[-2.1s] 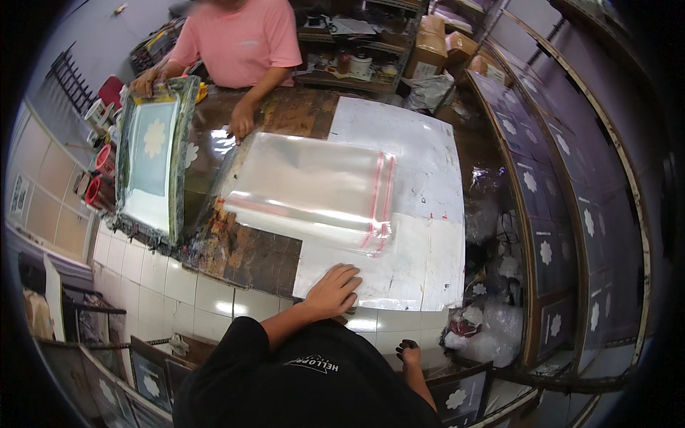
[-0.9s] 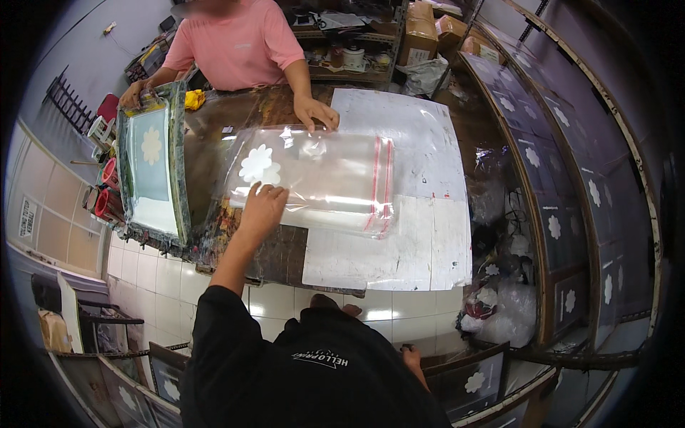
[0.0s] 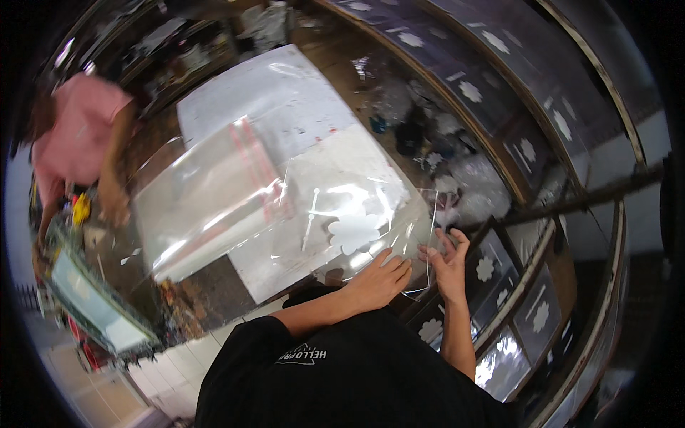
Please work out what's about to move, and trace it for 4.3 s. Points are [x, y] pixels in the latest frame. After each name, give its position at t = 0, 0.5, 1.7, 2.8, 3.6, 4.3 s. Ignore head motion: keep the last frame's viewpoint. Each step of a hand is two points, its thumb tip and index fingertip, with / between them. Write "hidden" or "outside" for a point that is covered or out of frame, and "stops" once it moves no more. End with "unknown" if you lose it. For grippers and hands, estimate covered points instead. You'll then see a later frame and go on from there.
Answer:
clear plastic bag with white flower print: [369, 230] [468, 256] [478, 285] [463, 293] [477, 279] [477, 279]
left hand: [396, 286]/[409, 268] [415, 306]/[429, 287] [318, 318]/[315, 315] [317, 317]/[314, 314] [339, 288]/[334, 280] [315, 303]/[317, 292]
right hand: [432, 251]/[450, 230] [496, 278]/[495, 267] [489, 319]/[491, 321] [483, 341]/[490, 344] [430, 281]/[440, 280] [377, 300]/[377, 295]

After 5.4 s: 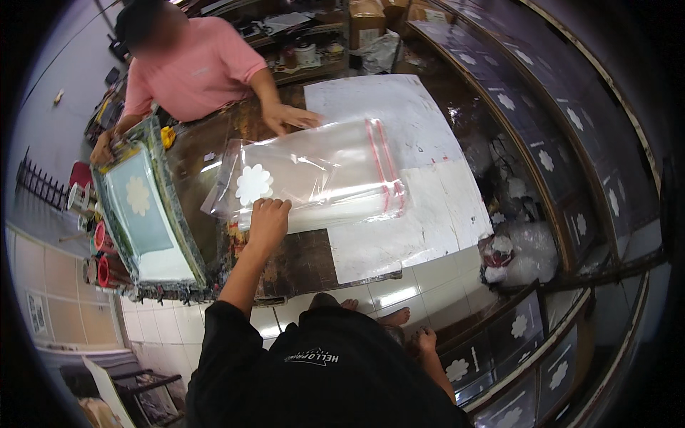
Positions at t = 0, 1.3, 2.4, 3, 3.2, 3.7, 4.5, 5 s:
clear plastic bag with white flower print: [283, 178] [488, 327] [508, 331] stops
left hand: [281, 214]/[286, 207] [433, 295]/[450, 283] [418, 266]/[425, 246] [414, 259]/[423, 243] [413, 259]/[421, 243] [419, 260]/[425, 243] [371, 292]/[378, 276] [318, 286]/[316, 262]
right hand: [418, 330]/[417, 328] [507, 355]/[517, 350] [493, 358]/[491, 359] [483, 366]/[484, 361] [486, 365]/[485, 360] [476, 359]/[475, 370] [400, 339]/[402, 337] [384, 324]/[385, 324]

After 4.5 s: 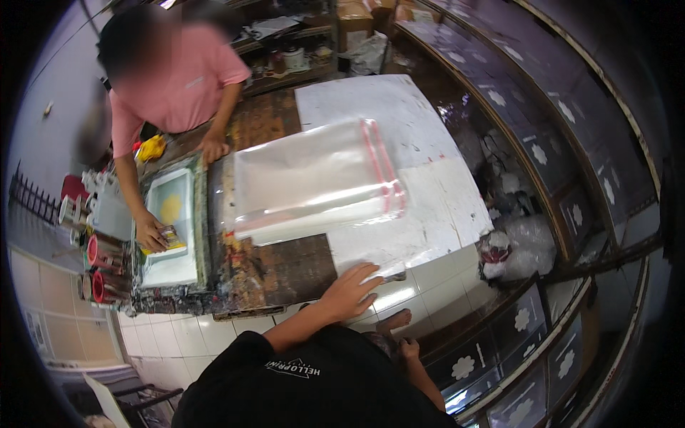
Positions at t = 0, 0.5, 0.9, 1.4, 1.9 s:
left hand: [374, 295]/[381, 278] [320, 290]/[316, 266] [321, 290]/[318, 266] [319, 288]/[317, 266] [294, 289]/[290, 266]
right hand: [401, 339]/[404, 337] [384, 326]/[385, 325] [387, 346]/[391, 344] [379, 339]/[380, 337] [385, 348]/[389, 347]

